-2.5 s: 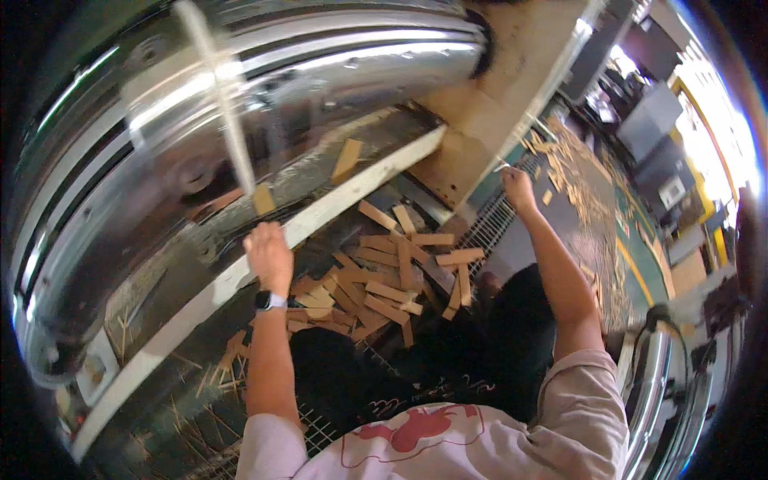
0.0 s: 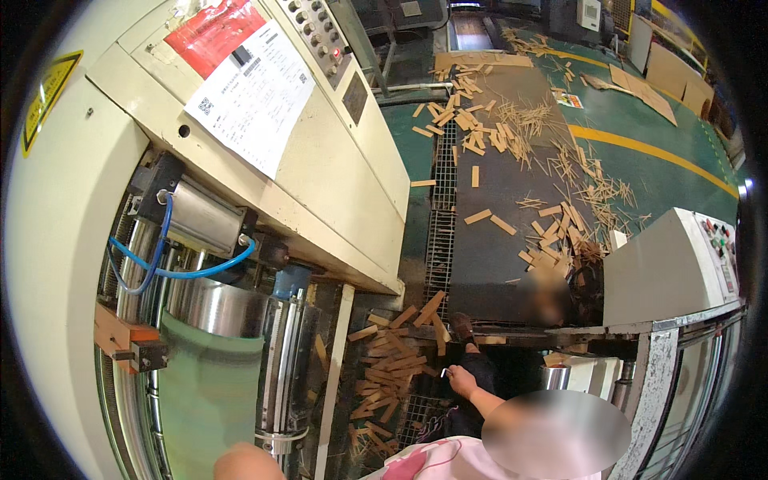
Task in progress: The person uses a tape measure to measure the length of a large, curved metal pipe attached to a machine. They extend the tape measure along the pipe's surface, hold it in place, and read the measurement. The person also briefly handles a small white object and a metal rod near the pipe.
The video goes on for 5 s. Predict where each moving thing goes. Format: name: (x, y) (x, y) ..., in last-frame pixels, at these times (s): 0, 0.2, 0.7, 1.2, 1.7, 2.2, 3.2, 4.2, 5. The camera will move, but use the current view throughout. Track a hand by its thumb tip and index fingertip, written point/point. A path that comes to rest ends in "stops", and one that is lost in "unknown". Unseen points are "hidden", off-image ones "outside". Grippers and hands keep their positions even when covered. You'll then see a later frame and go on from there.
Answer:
small metal hex key: (445, 372) (454, 367) (455, 371) (462, 382) (479, 405) hidden hidden outside outside
right hand: (448, 371)/(452, 373) (457, 369)/(461, 372) (458, 373)/(462, 375) (466, 384)/(469, 382) (484, 407)/(488, 404) (447, 433)/(441, 424) (471, 362)/(473, 355) outside outside

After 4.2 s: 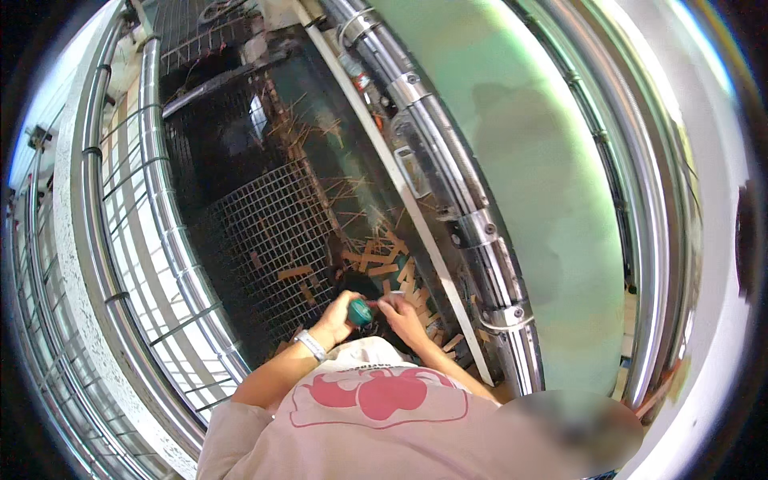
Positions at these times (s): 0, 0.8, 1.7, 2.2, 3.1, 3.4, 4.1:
teal tape measure: (359, 313) (307, 234) (283, 280) (279, 281) (259, 177) (283, 111) (337, 66)
small metal hex key: (389, 298) (323, 213) (461, 236) (430, 231) (353, 219) (358, 200) (271, 146)
large metal hex key: hidden hidden hidden hidden (355, 227) (344, 229) (267, 148)
left hand: (357, 294)/(366, 297) (317, 221)/(321, 229) (292, 269)/(292, 274) (288, 268)/(286, 274) (285, 167)/(280, 169) (308, 108)/(303, 110) (355, 74)/(353, 71)
right hand: (380, 305)/(377, 305) (323, 221)/(329, 221) (456, 239)/(464, 237) (448, 238)/(454, 237) (349, 228)/(355, 231) (347, 199)/(346, 207) (266, 142)/(259, 150)

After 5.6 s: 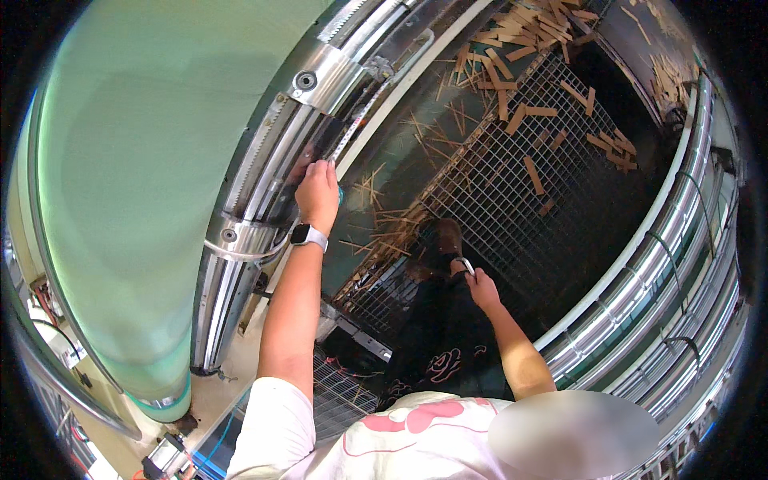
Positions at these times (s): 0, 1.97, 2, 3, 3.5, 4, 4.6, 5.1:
teal tape measure: (335, 196) (449, 203) (452, 202) (382, 199) (334, 255) (299, 274) (298, 269) (286, 301)
small metal hex key: (467, 265) (466, 203) (466, 199) (382, 189) (440, 109) (379, 102) (346, 142) (347, 134)
large metal hex key: (470, 270) (464, 200) (465, 197) (378, 191) (454, 99) (379, 100) (354, 141) (344, 133)
left hand: (331, 165)/(327, 173) (442, 208)/(440, 200) (445, 208)/(443, 199) (386, 205)/(382, 188) (335, 237)/(336, 237) (291, 251)/(288, 258) (288, 248)/(285, 254) (277, 286)/(272, 286)
right hand: (467, 275)/(476, 278) (463, 201)/(465, 206) (463, 200)/(466, 205) (385, 197)/(387, 189) (430, 99)/(426, 98) (378, 111)/(376, 112) (345, 145)/(346, 137) (351, 138)/(349, 128)

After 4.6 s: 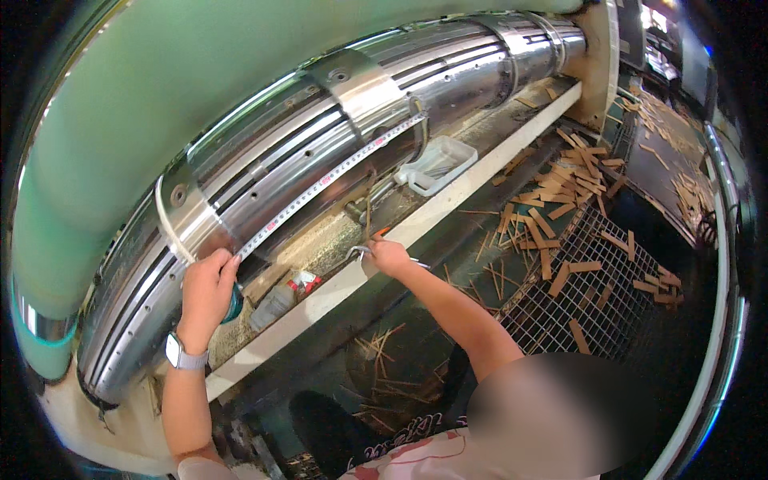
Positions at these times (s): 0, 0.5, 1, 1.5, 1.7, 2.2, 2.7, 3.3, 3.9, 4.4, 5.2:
teal tape measure: (230, 302) (193, 343) (193, 326) (194, 333) (196, 335) (197, 335) (199, 333) (179, 352) (177, 349) (180, 348) (186, 350)
small metal hex key: (370, 251) (374, 244) (382, 236) (382, 256) (360, 314) (215, 173) (197, 156) (215, 156) (227, 150) (273, 172) (187, 311)
large metal hex key: (378, 253) (371, 241) (377, 236) (377, 256) (357, 315) (208, 173) (193, 164) (201, 158) (211, 158) (224, 163) (147, 252)
steel shaft collar with white band: (192, 221) (192, 221) (192, 221) (192, 221) (192, 221) (192, 221) (192, 221) (210, 223) (217, 219) (217, 212) (217, 212)
left hand: (237, 259)/(229, 271) (195, 306)/(190, 305) (192, 288)/(189, 290) (196, 294)/(188, 297) (197, 296)/(188, 298) (197, 297)/(190, 299) (198, 297)/(192, 298) (175, 318)/(169, 320) (176, 315)/(169, 319) (178, 315)/(170, 318) (182, 315)/(176, 317)
right hand: (367, 252)/(371, 247) (376, 248)/(378, 239) (380, 243)/(385, 232) (375, 270)/(382, 264) (363, 319)/(374, 312) (217, 178)/(232, 170) (197, 165)/(207, 150) (210, 161)/(225, 150) (215, 151)/(236, 151) (240, 160)/(264, 171) (169, 279)/(177, 297)

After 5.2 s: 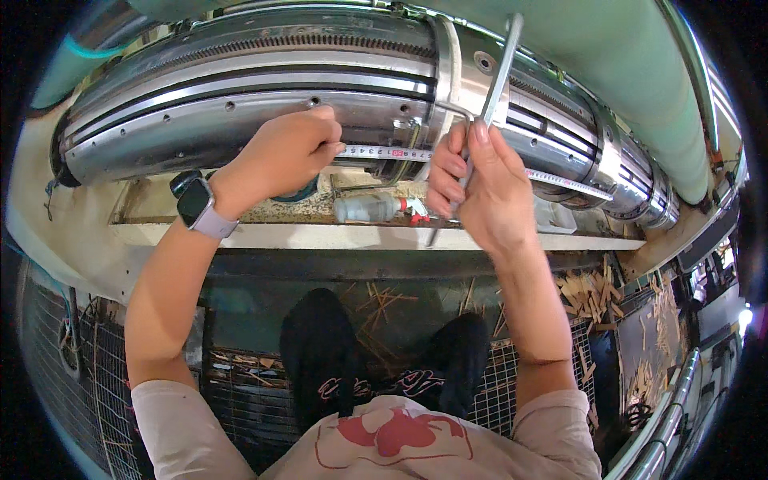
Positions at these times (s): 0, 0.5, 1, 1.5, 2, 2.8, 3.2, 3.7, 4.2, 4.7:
teal tape measure: (296, 190) (293, 187) (289, 187) (288, 184) (289, 182) (284, 180) stops
small metal hex key: (457, 174) (555, 120) (559, 101) hidden hidden (513, 186) (505, 189) (497, 193) stops
large metal hex key: (499, 82) (536, 78) (530, 69) (528, 61) (530, 80) (504, 105) (501, 107) (498, 108) stops
steel shaft collar with white band: (468, 100) (468, 100) (460, 102) (462, 100) (463, 103) (453, 110) stops
left hand: (337, 148)/(322, 143) (334, 148)/(318, 144) (330, 148)/(314, 141) (334, 145)/(315, 134) (334, 142)/(316, 134) (331, 142)/(311, 133) (331, 142)/(311, 133) (332, 141)/(313, 133) (324, 141)/(310, 131) (324, 141)/(308, 130)
right hand: (481, 127)/(461, 148) (562, 117)/(565, 124) (564, 96)/(571, 102) (561, 82)/(567, 86) (555, 116)/(559, 134) (522, 142)/(505, 153) (513, 139)/(497, 152) (509, 136)/(492, 150) stops

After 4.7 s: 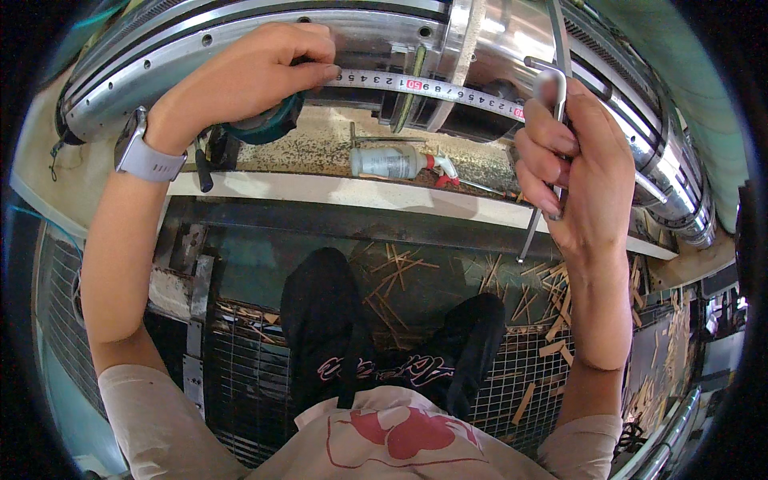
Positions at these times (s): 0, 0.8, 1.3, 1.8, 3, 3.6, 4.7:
small metal hex key: (551, 162) (580, 164) (523, 230) (540, 221) hidden hidden hidden
large metal hex key: (560, 42) (596, 74) (541, 185) (553, 179) (608, 36) (609, 41) (601, 30)
right hand: (574, 83)/(549, 100) (614, 143)/(570, 151) (503, 229)/(529, 234) (516, 220)/(526, 210) (615, 68)/(622, 67) (615, 72)/(616, 62) (624, 70)/(624, 64)

